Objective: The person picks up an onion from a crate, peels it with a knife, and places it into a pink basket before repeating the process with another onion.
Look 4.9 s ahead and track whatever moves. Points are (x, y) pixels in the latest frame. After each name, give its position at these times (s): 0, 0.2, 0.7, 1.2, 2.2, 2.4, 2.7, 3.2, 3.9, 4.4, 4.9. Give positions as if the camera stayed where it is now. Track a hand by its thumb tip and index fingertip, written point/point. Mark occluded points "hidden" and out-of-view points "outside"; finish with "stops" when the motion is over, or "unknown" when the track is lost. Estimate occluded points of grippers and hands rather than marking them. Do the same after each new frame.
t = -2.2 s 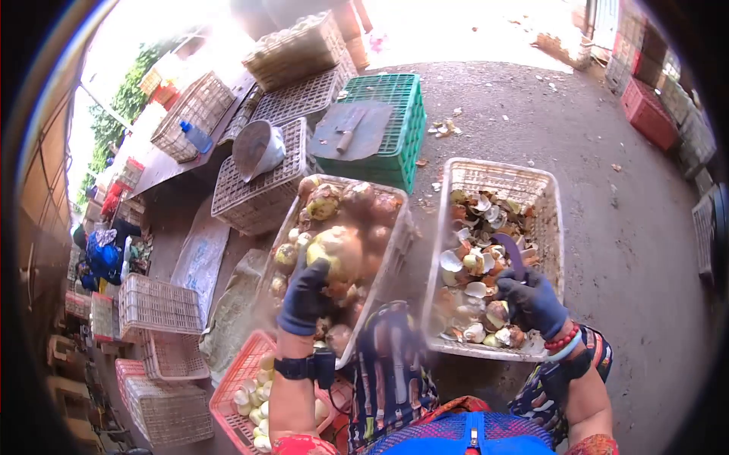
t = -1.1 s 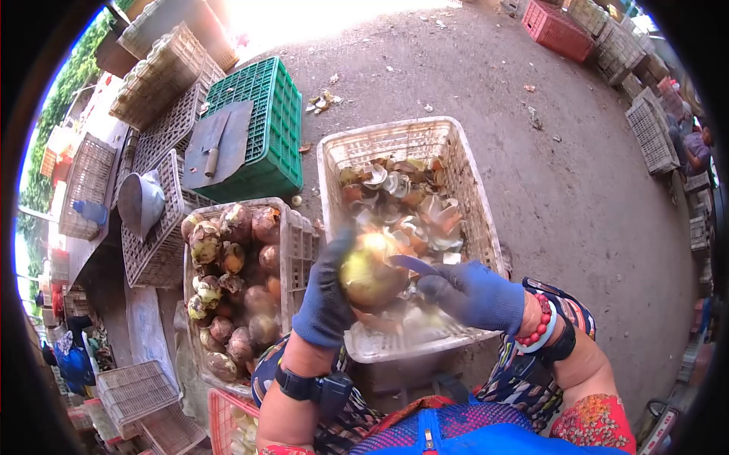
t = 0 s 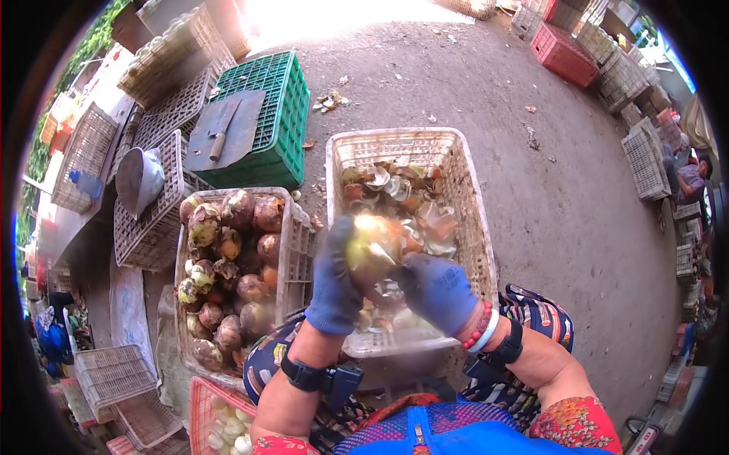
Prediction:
yellow-brown oblong onion: (374, 247) (373, 244) (387, 249) (394, 242) (409, 267) (415, 263) (429, 268) (420, 227) (383, 244) (398, 246) (388, 252)
small curved knife: (391, 262) (441, 243) (381, 284) (431, 215) (422, 227) (430, 227) (441, 223) (459, 205) (454, 211) (450, 236) (414, 261)
left hand: (344, 225)/(365, 219) (344, 223)/(364, 215) (360, 232)/(373, 225) (359, 231)/(382, 224) (395, 250)/(405, 244) (423, 295)/(422, 247) (408, 294)/(413, 250) (394, 240)/(424, 238) (342, 236)/(377, 221) (383, 261)/(395, 228) (391, 272)/(388, 249)
right hand: (401, 278)/(400, 266) (406, 279)/(418, 246) (389, 297)/(397, 277) (421, 243)/(408, 210) (437, 249)/(428, 230) (439, 249)/(412, 234) (466, 235)/(425, 216) (435, 246)/(448, 195) (436, 254)/(426, 247) (446, 251)/(450, 218) (435, 268)/(436, 226)

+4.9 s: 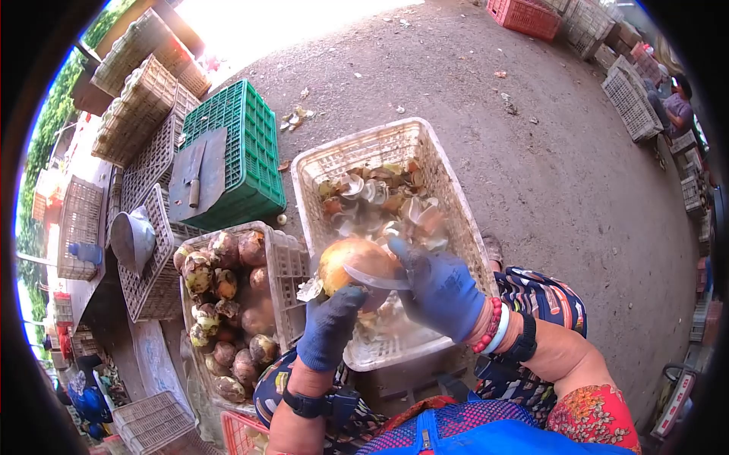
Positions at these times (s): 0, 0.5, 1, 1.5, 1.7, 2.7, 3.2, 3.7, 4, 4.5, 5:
yellow-brown oblong onion: (357, 272) (354, 280) (361, 293) (336, 273) (348, 271) (350, 290) (347, 281) (315, 271) (345, 266) (349, 264) (354, 271)
small curved knife: (379, 280) (370, 280) (384, 268) (396, 248) (386, 243) (383, 248) (387, 232) (424, 205) (374, 228) (382, 219) (414, 216)
left hand: (359, 294)/(359, 267) (369, 301)/(344, 259) (362, 311)/(347, 267) (335, 305)/(331, 297) (347, 310)/(337, 288) (378, 324)/(321, 261) (362, 312)/(337, 282) (359, 294)/(307, 264) (343, 292)/(345, 261) (309, 265)/(349, 243) (321, 265)/(351, 248)
right hand: (406, 280)/(393, 239) (393, 284)/(387, 252) (388, 276)/(382, 250) (391, 270)/(384, 261) (390, 275)/(374, 273) (391, 291)/(391, 289) (392, 276)/(394, 279) (429, 243)/(419, 241) (377, 277)/(366, 233) (383, 269)/(369, 213) (399, 254)/(395, 213)

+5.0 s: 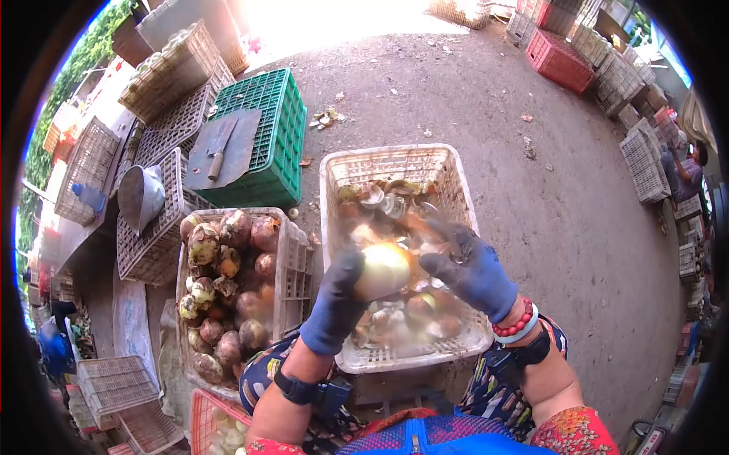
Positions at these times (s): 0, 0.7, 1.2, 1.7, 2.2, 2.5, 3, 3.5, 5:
yellow-brown oblong onion: (379, 271) (381, 274) (359, 275) (372, 287) (365, 280) (378, 285) (376, 274) (346, 270) outside
small curved knife: (444, 232) (448, 228) (435, 236) (413, 245) (427, 235) (407, 257) (428, 228) (435, 236) outside
left hand: (353, 258)/(378, 250) (366, 282)/(371, 251) (370, 281)/(361, 253) (376, 281)/(365, 259) (352, 267)/(363, 259) (347, 260)/(375, 263) (343, 255)/(361, 250) (335, 266)/(353, 244) outside
right hand: (426, 262)/(425, 225) (427, 273)/(409, 259) (413, 269)/(415, 239) (403, 288)/(392, 262) (409, 277)/(410, 226) (398, 298)/(386, 259) (407, 275)/(400, 245) (419, 269)/(423, 230) outside

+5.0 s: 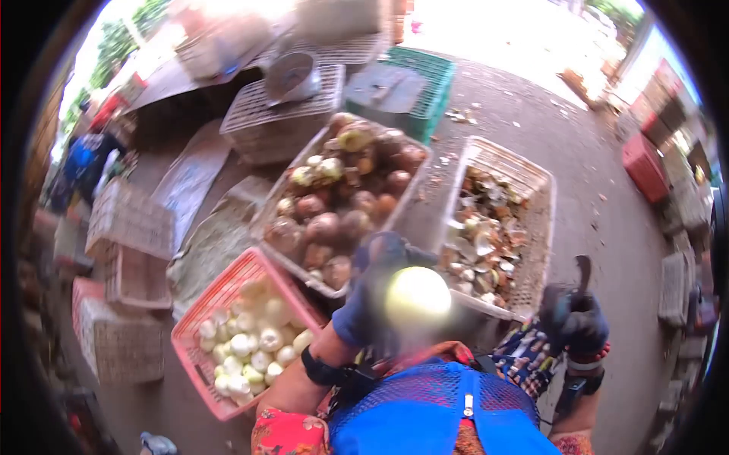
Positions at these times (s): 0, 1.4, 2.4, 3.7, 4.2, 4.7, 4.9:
yellow-brown oblong onion: (417, 299) (220, 329) hidden hidden hidden hidden hidden
large round pale onion with dirty skin: (284, 235) (284, 235) (284, 235) (341, 198) (507, 205) (509, 221) (506, 223)
small curved knife: (583, 276) hidden hidden (586, 245) (551, 209) (546, 220) (537, 229)
left hand: (411, 271)/(422, 267) (230, 326)/(209, 327) (222, 360)/(206, 351) (317, 189)/(339, 181) (509, 209)/(500, 185) (513, 207)/(512, 201) (510, 202)/(513, 205)
right hand: (572, 316)/(559, 323) (589, 260)/(580, 258) (589, 262)/(579, 258) (588, 248)/(573, 253) (559, 217)/(543, 234) (554, 225)/(541, 244) (542, 232)/(531, 250)

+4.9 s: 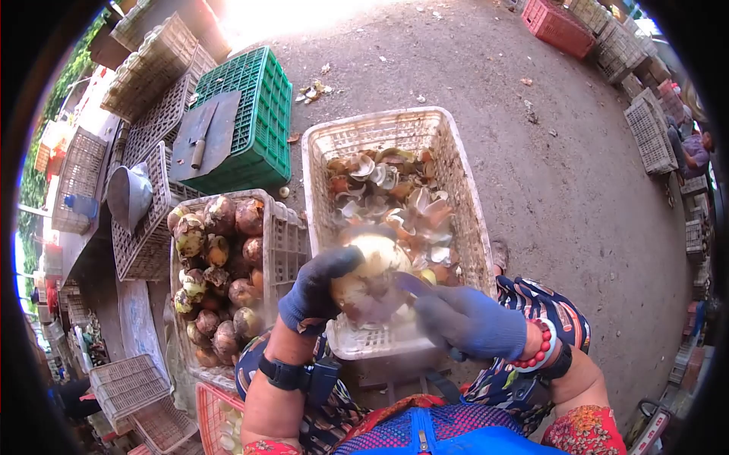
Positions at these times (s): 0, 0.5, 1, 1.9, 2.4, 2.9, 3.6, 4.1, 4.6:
large round pale onion with dirty skin: (371, 276) (380, 253) (378, 250) (377, 254) (366, 247) (372, 249) (392, 277) (387, 263) (370, 257)
small curved knife: (415, 286) (410, 282) (397, 274) (407, 279) (386, 272) (383, 276) (406, 239) (409, 219) (404, 236)
left hand: (353, 257)/(370, 240) (378, 248)/(375, 220) (331, 245)/(369, 213) (343, 259)/(374, 220) (338, 245)/(355, 217) (326, 243)/(358, 215) (354, 239)/(398, 234) (350, 245)/(382, 234) (315, 229)/(374, 227)
right hand: (420, 298)/(417, 323) (406, 282)/(399, 318) (415, 289)/(411, 277) (404, 295)/(394, 288) (375, 302)/(376, 309) (364, 295)/(374, 259) (412, 249)/(417, 233) (405, 279)/(399, 209) (386, 296)/(401, 248)

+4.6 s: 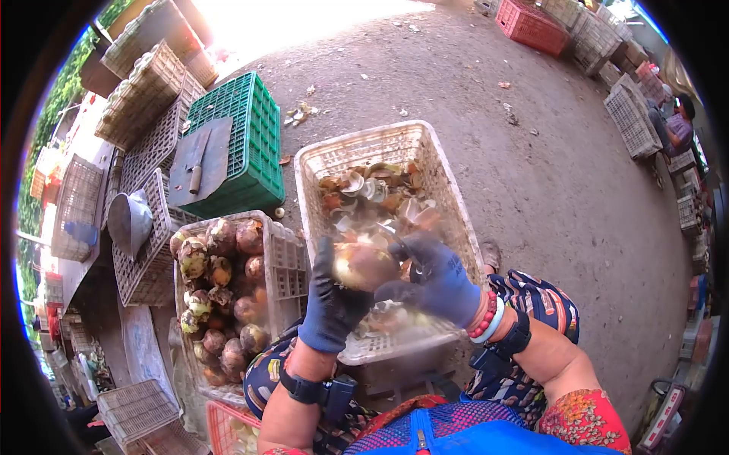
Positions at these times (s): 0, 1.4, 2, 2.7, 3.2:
large round pale onion with dirty skin: (366, 265) (370, 262) (370, 272) (374, 281) (378, 297)
small curved knife: (393, 239) (387, 273) (382, 279) (374, 283) (404, 246)
left hand: (314, 240)/(366, 236) (371, 289)/(375, 249) (359, 289)/(370, 250) (377, 297)/(375, 258) (350, 298)/(382, 269)
right hand: (382, 293)/(391, 251) (416, 284)/(408, 230) (408, 286)/(401, 239) (404, 287)/(396, 244) (408, 268)/(402, 232)

